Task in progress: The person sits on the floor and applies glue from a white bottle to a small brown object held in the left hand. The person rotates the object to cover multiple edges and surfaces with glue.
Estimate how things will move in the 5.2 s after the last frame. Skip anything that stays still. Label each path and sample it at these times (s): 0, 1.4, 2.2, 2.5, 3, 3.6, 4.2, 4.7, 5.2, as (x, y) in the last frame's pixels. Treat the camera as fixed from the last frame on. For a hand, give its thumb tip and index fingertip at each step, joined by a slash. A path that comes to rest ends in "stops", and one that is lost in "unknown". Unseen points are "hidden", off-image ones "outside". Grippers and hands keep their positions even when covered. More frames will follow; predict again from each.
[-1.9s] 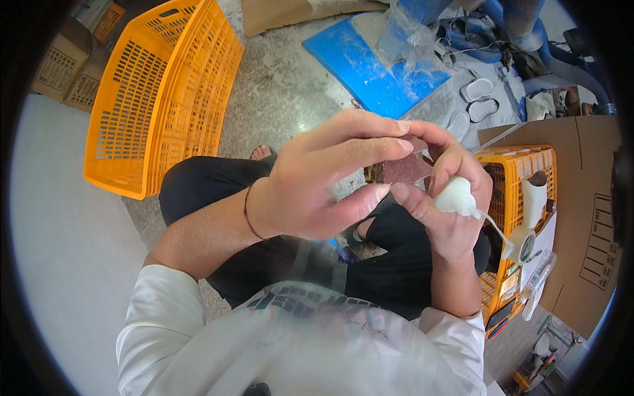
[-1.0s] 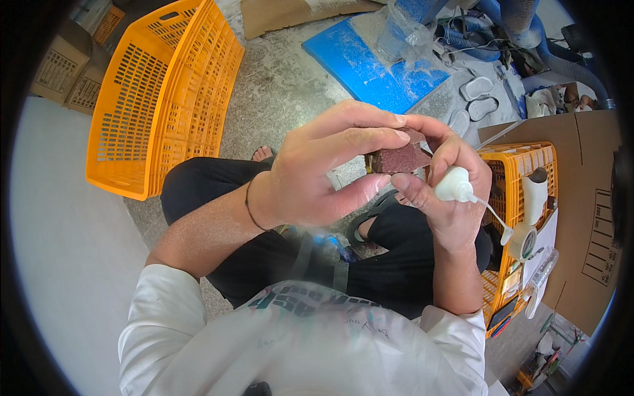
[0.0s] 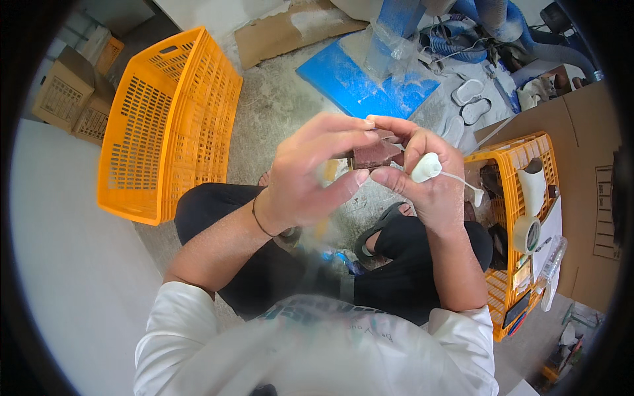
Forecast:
white glue bottle: (427, 167) (423, 156) (438, 176) (400, 195) (424, 184) (413, 207) (408, 215) (425, 199) (436, 184)
left hand: (360, 173)/(372, 142) (363, 176)/(366, 117) (373, 172)/(366, 104) (376, 164)/(371, 108) (376, 171)/(375, 116) (370, 181)/(372, 128) (373, 175)/(367, 130) (375, 167)/(369, 125) (376, 180)/(370, 132)
right hand: (370, 178)/(411, 169) (380, 165)/(385, 144) (391, 177)/(429, 171) (370, 173)/(408, 179) (380, 176)/(416, 178) (371, 188)/(411, 190) (370, 190)/(407, 196) (373, 187)/(412, 192) (381, 175)/(421, 180)

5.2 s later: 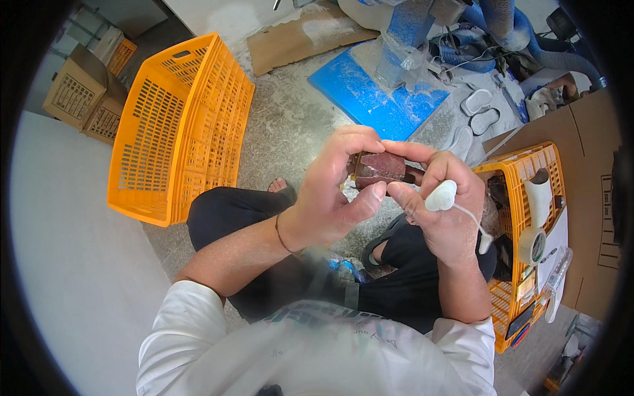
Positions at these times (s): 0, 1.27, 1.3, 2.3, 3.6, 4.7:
brown sandpaper-wrapped sanding drum: (379, 169) (370, 169) (368, 170) (358, 169) (376, 190) (378, 174)
white glue bottle: (441, 196) (438, 189) (435, 190) (456, 197) (416, 233) (412, 228)
left hand: (383, 190)/(378, 144) (372, 195)/(371, 144) (372, 194)/(370, 143) (333, 164)/(363, 140) (348, 168)/(386, 162) (331, 162)/(390, 168)
right hand: (388, 186)/(427, 191) (416, 208)/(437, 182) (414, 207)/(434, 179) (444, 217)/(454, 176) (357, 223)/(402, 208) (355, 197)/(404, 202)

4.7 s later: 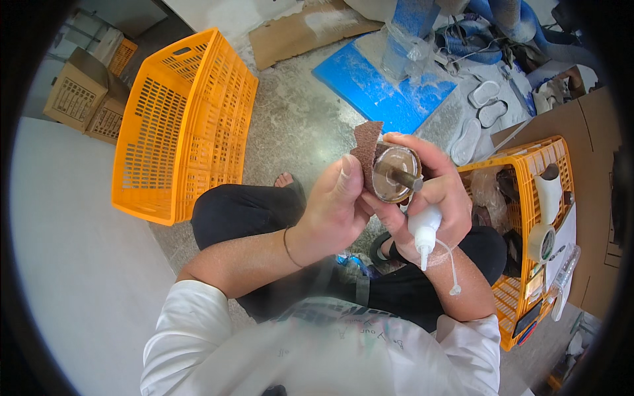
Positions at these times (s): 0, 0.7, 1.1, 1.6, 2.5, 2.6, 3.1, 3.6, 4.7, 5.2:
brown sandpaper-wrapped sanding drum: (387, 170) (390, 175) (387, 186) (373, 187) (371, 170) (372, 171) (368, 171) (369, 172) (366, 164) (376, 169)
white glue bottle: (424, 228) (427, 230) (425, 237) (427, 238) (427, 180) (423, 181) (413, 183) (413, 185) (437, 180) (438, 191)
left hand: (338, 159)/(401, 163) (343, 155)/(395, 158) (357, 157)/(399, 159) (371, 195)/(380, 151) (373, 195)/(375, 145) (376, 196)/(378, 146) (383, 193)/(379, 151) (382, 192)/(381, 155) (370, 186)/(365, 138) (382, 195)/(375, 144)
right hand: (363, 195)/(415, 201) (373, 206)/(414, 202) (365, 225)/(410, 211) (372, 220)/(409, 210) (419, 191)/(427, 161) (416, 191)/(422, 161) (409, 192)/(411, 166) (410, 195)/(413, 171) (432, 191)/(438, 164) (383, 198)/(422, 190)

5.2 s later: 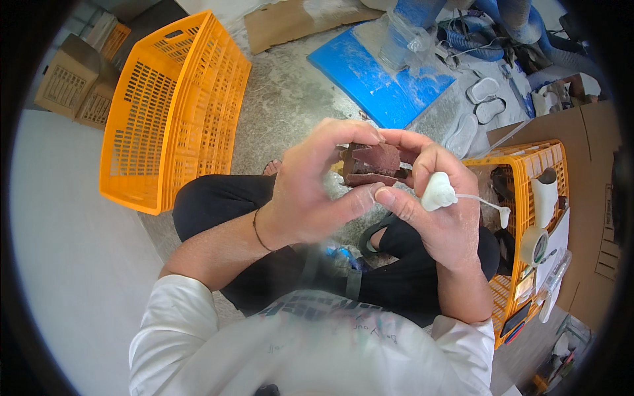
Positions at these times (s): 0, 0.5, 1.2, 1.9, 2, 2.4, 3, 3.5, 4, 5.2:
brown sandpaper-wrapped sanding drum: (372, 164) (377, 171) (381, 169) (376, 163) (376, 160) (376, 161) (381, 167) (387, 191) (380, 170) (385, 186)
white glue bottle: (438, 192) (447, 191) (448, 185) (441, 183) (441, 180) (440, 173) (454, 206) (459, 241) (453, 210) (456, 234)
left hand: (378, 192)/(373, 138) (375, 200)/(381, 146) (379, 196)/(386, 148) (371, 182)/(378, 133) (371, 179)/(371, 115) (373, 176)/(364, 102) (373, 196)/(361, 98) (362, 214)/(384, 133) (373, 200)/(377, 117) (366, 213)/(385, 139)
right hand: (379, 196)/(421, 189) (390, 190)/(425, 190) (393, 186)/(426, 187) (387, 184)/(424, 186) (386, 184)/(424, 184) (387, 179)/(423, 180) (393, 197)/(435, 194) (391, 223)/(441, 215) (388, 197)/(436, 196) (389, 217)/(437, 210)

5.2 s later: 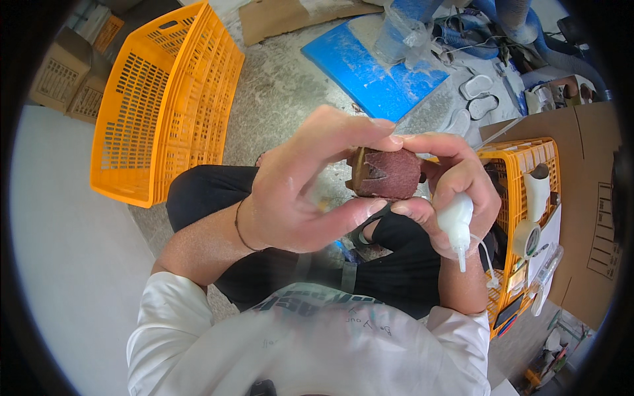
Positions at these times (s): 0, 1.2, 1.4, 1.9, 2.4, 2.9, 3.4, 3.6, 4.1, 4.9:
brown sandpaper-wrapped sanding drum: (386, 173) (388, 173) (387, 170) (392, 165) (396, 163) stops
white glue bottle: (456, 222) (448, 222) (448, 217) (452, 213) (456, 210) (453, 210) (455, 204) (455, 198) (454, 193) (455, 200)
left hand: (367, 200)/(390, 125) (371, 196)/(395, 143) (372, 193)/(394, 139) (380, 196)/(393, 130) (373, 197)/(400, 129) (359, 189)/(395, 128) (362, 186)/(392, 124) (366, 186)/(389, 119) (362, 184)/(390, 119) (361, 188)/(394, 127)
right hand: (389, 204)/(436, 198) (380, 201)/(427, 202) (382, 200)/(428, 199) (392, 195)/(433, 197) stops

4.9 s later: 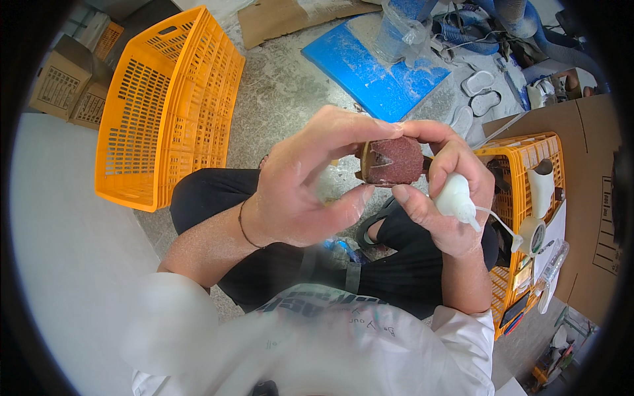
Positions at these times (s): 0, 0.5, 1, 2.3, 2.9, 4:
white glue bottle: (456, 199) (458, 194) (460, 175) (468, 229) stops
left hand: (359, 189)/(389, 127) (363, 186)/(374, 107) (363, 166)/(366, 89) (359, 199)/(386, 140) (358, 196)/(386, 140) unknown
right hand: (394, 193)/(437, 189) (394, 189)/(436, 184) (398, 178)/(436, 174) (408, 201)/(446, 212) (406, 201)/(446, 210) (403, 196)/(445, 211)

